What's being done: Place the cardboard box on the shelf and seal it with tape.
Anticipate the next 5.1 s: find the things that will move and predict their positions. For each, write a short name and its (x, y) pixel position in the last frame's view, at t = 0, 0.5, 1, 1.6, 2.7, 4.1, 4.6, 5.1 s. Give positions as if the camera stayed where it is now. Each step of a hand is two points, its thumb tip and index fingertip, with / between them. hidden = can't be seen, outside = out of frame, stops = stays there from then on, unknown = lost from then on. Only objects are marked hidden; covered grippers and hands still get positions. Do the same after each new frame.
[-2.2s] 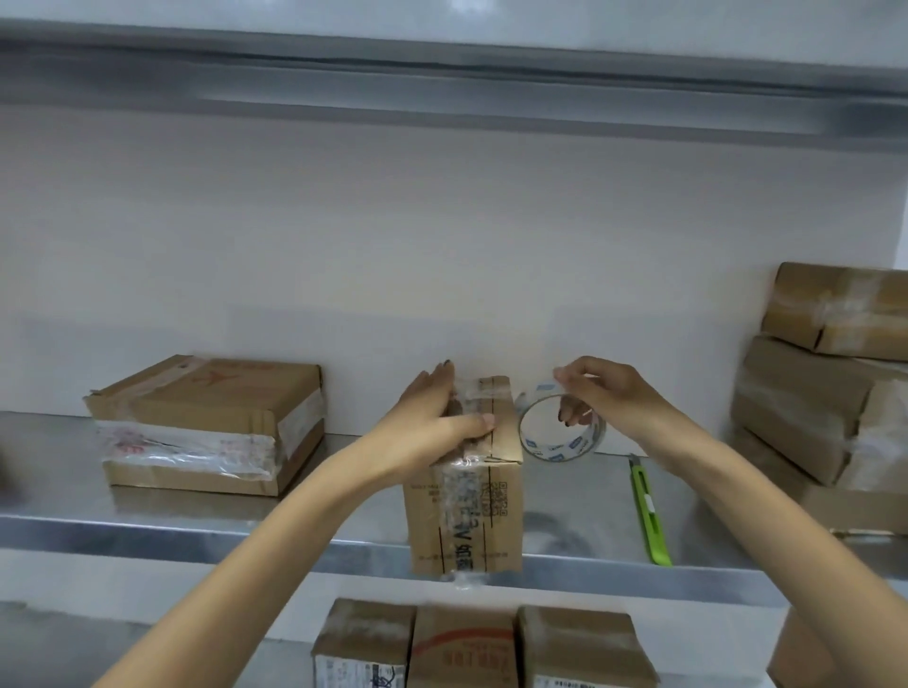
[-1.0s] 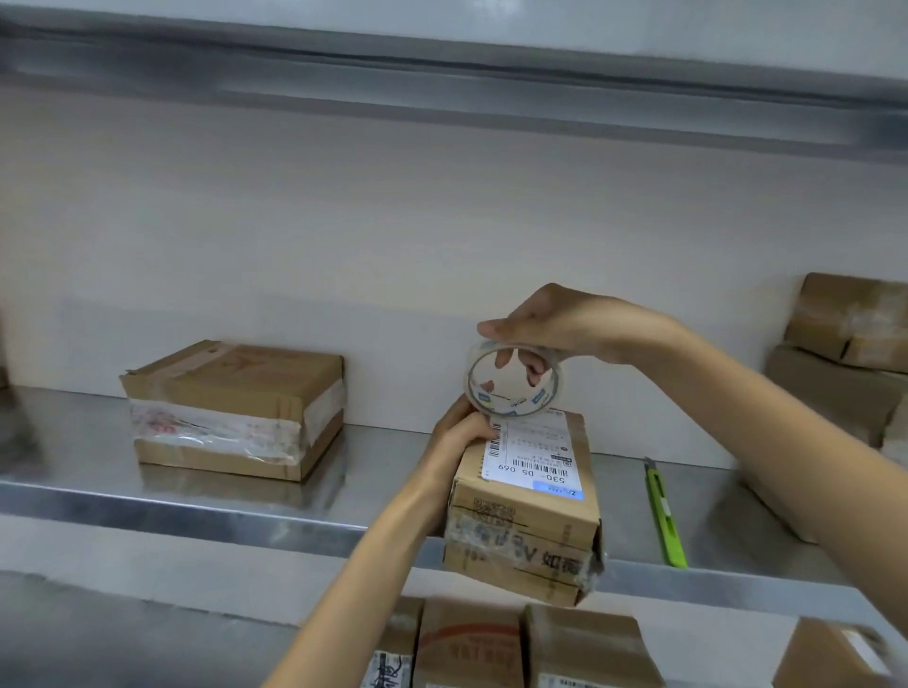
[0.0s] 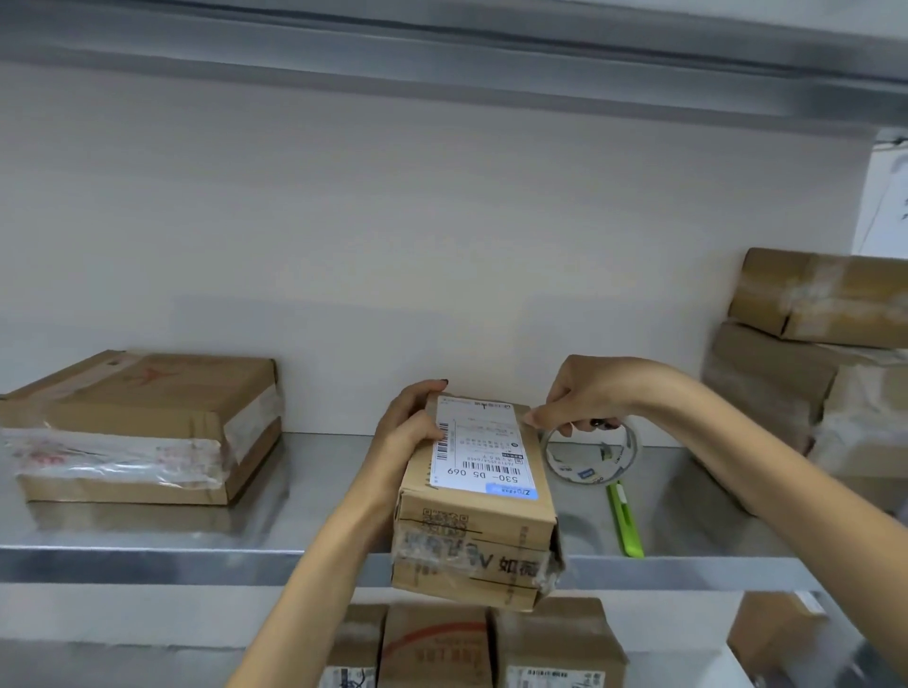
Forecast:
small cardboard box with black print and shipping label: (475, 499) (460, 485) (483, 488) (474, 485) (477, 488) (517, 488) (520, 488) (527, 487)
roll of clear tape: (589, 447) (569, 410) (470, 355) (559, 348) (580, 439) (547, 378) (550, 397) (570, 407)
left hand: (448, 433)/(457, 387) (474, 390)/(482, 388) (445, 389)/(447, 387) (450, 426)/(453, 378) (524, 366)/(495, 392) (488, 448)/(482, 386) (495, 452)/(475, 381) (428, 390)/(437, 359)
right hand: (525, 419)/(570, 431) (551, 353)/(558, 398) (416, 298)/(438, 338) (490, 322)/(518, 347) (511, 397)/(540, 432) (499, 337)/(539, 370) (527, 404)/(551, 416) (632, 415)/(613, 407)

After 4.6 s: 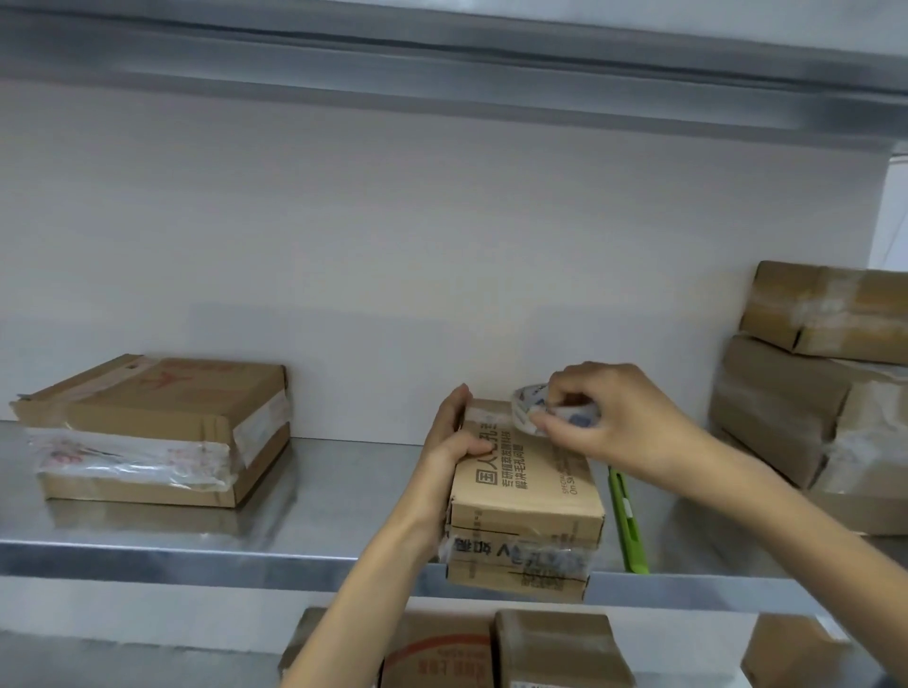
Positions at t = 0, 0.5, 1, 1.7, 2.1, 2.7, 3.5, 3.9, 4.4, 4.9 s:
roll of clear tape: (555, 409) (574, 419) (539, 420) stops
green utility knife: (627, 521) (627, 521) (627, 521) (695, 396) (558, 335) (529, 343) (524, 345) (524, 353) (657, 449) (642, 518)
left hand: (498, 463)/(480, 391) (432, 399)/(443, 368) (448, 394)/(468, 369) (473, 400)/(482, 404) (470, 400)/(471, 403) (468, 402)/(473, 405) (467, 403)/(472, 407) (466, 405)/(469, 408) (470, 402)/(493, 391) (469, 403)/(492, 392)
right hand: (530, 416)/(555, 428) (637, 428)/(619, 420) (697, 548)/(625, 497) (609, 344)/(593, 345) (504, 311)/(509, 342) (507, 342)/(493, 383) (500, 337)/(495, 379) (498, 340)/(513, 372) (629, 416)/(619, 412) (642, 422)/(621, 399)

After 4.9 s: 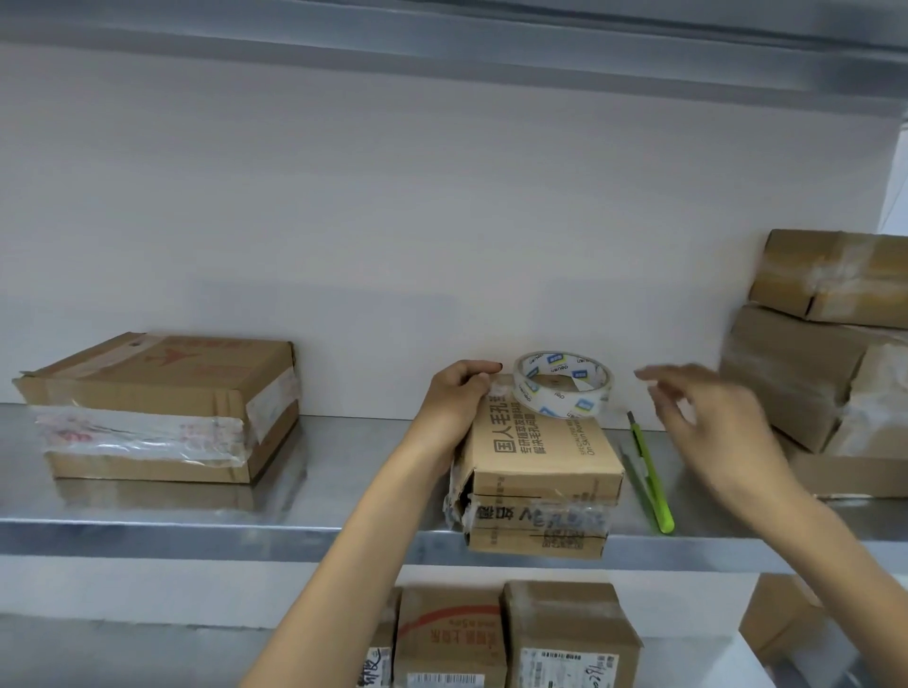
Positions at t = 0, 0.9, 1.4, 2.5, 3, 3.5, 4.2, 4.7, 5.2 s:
small cardboard box with black print and shipping label: (539, 472) (536, 465) (566, 477) (566, 477) (566, 477) (566, 477) (539, 475) (560, 441) (569, 480)
roll of clear tape: (562, 384) (600, 369) (652, 376) (734, 361) (715, 369) (712, 410) (712, 469) stops
left hand: (481, 375)/(504, 364) (485, 371)/(501, 363) (624, 340)/(614, 327) (609, 367)/(597, 339) (692, 379)/(671, 368) (469, 334)/(493, 324) (483, 395)/(500, 386) (499, 390)/(518, 419) (534, 379)/(523, 346)
right hand: (655, 389)/(634, 368) (558, 339)/(558, 351) (615, 341)/(607, 342) (664, 390)/(671, 320) (676, 368)/(678, 368) (686, 404)/(689, 384) (479, 420)/(470, 365) (603, 366)/(554, 361) (528, 389)/(490, 385)

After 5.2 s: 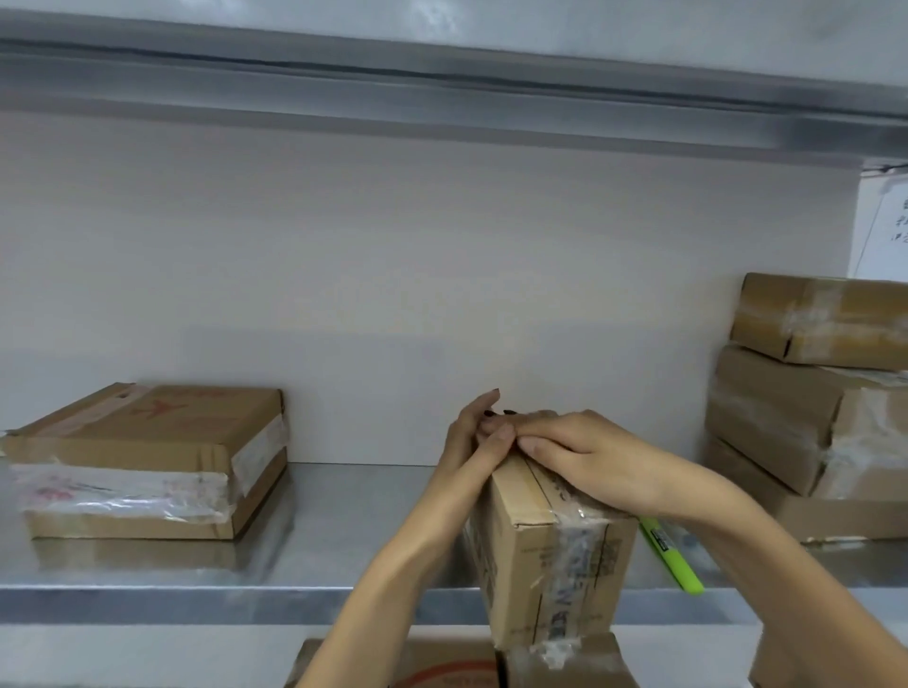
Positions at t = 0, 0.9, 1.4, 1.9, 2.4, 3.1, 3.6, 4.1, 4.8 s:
small cardboard box with black print and shipping label: (553, 539) (500, 532) (490, 535) (519, 536) (502, 551) (499, 513) (572, 549) outside outside
left hand: (519, 430)/(509, 394) (455, 412)/(498, 409) (443, 453)/(445, 416) (460, 430)/(486, 422) (459, 452)/(446, 427) (454, 432)/(427, 424) (453, 465)/(468, 467) outside outside
right hand: (514, 439)/(477, 434) (486, 438)/(458, 405) (526, 460)/(495, 434) (491, 425)/(463, 394) (468, 461)/(438, 420) (666, 548)/(627, 509) (703, 586)/(658, 498) outside outside

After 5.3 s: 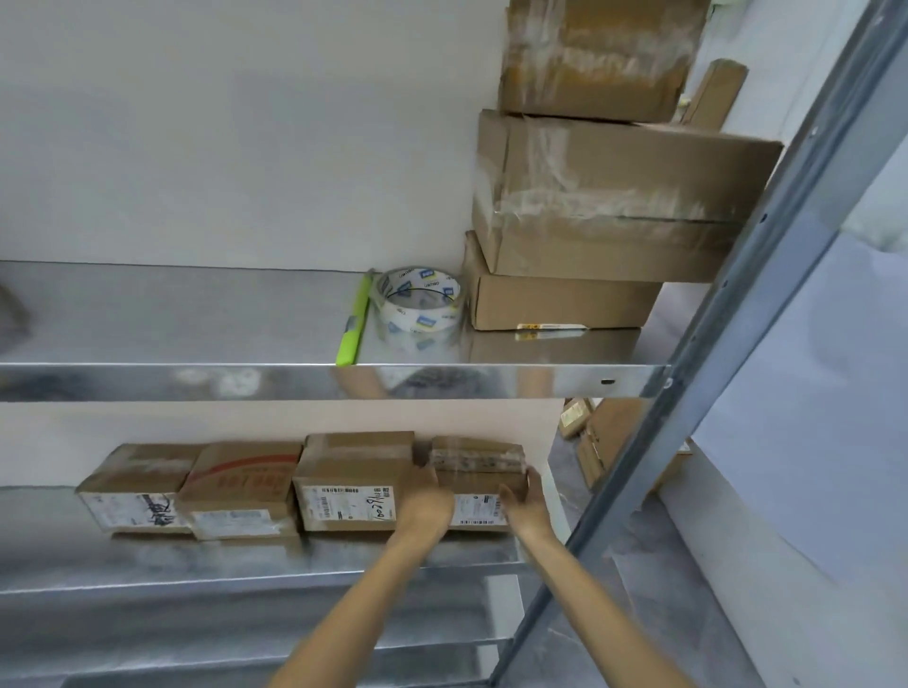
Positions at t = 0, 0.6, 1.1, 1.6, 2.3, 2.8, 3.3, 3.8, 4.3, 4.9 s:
cardboard box with red airplane print: outside outside outside outside outside (42, 258) (148, 252) (126, 245) (122, 245) (76, 226)
left hand: (431, 484)/(442, 464) (445, 512)/(447, 462) (422, 531)/(448, 518) outside/(58, 315) outside outside outside outside outside/(42, 199) (16, 280)/outside
right hand: (502, 488)/(517, 469) (496, 483)/(525, 468) (503, 508)/(493, 489) (120, 350)/(28, 356) outside (4, 225)/(65, 177) (196, 259)/(215, 202) (181, 254)/(214, 198) (207, 165)/(216, 199) (212, 266)/(201, 176)

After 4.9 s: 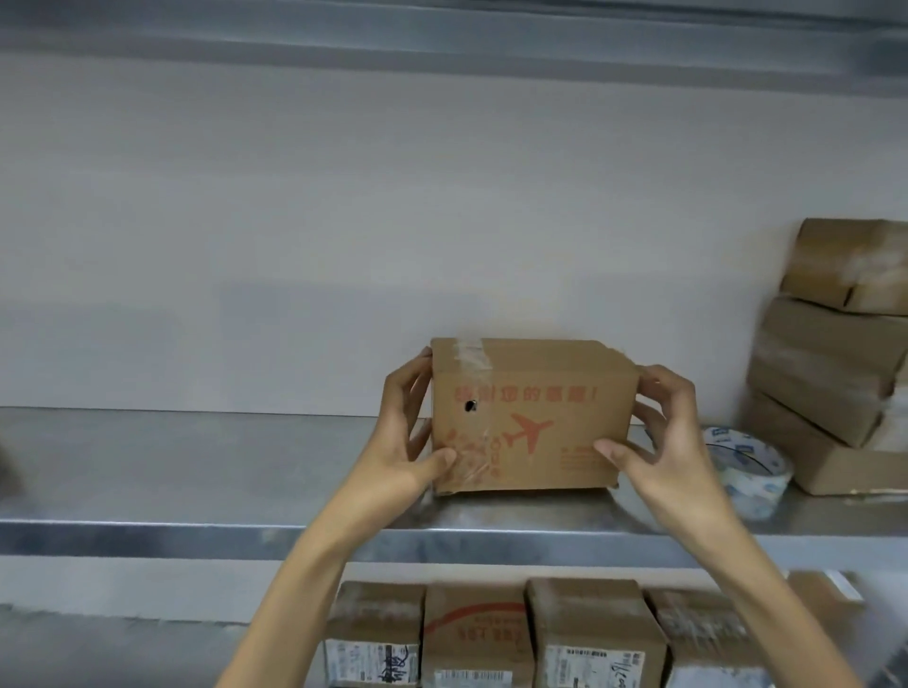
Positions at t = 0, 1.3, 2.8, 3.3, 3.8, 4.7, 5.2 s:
roll of clear tape: (742, 471) (742, 471) (569, 532) (532, 512) (499, 479) (484, 497) (480, 513)
left hand: (451, 455)/(437, 366) (438, 399)/(426, 344) (552, 511)/(524, 523) (532, 463)/(500, 467) (490, 336)/(458, 335) (470, 307)/(453, 303) (470, 344)/(481, 339)
right hand: (594, 440)/(632, 375) (736, 448)/(697, 412) (565, 598)/(596, 524) (499, 570)/(524, 610) (507, 536)/(484, 567) (488, 445)/(457, 506) (475, 465)/(448, 528)

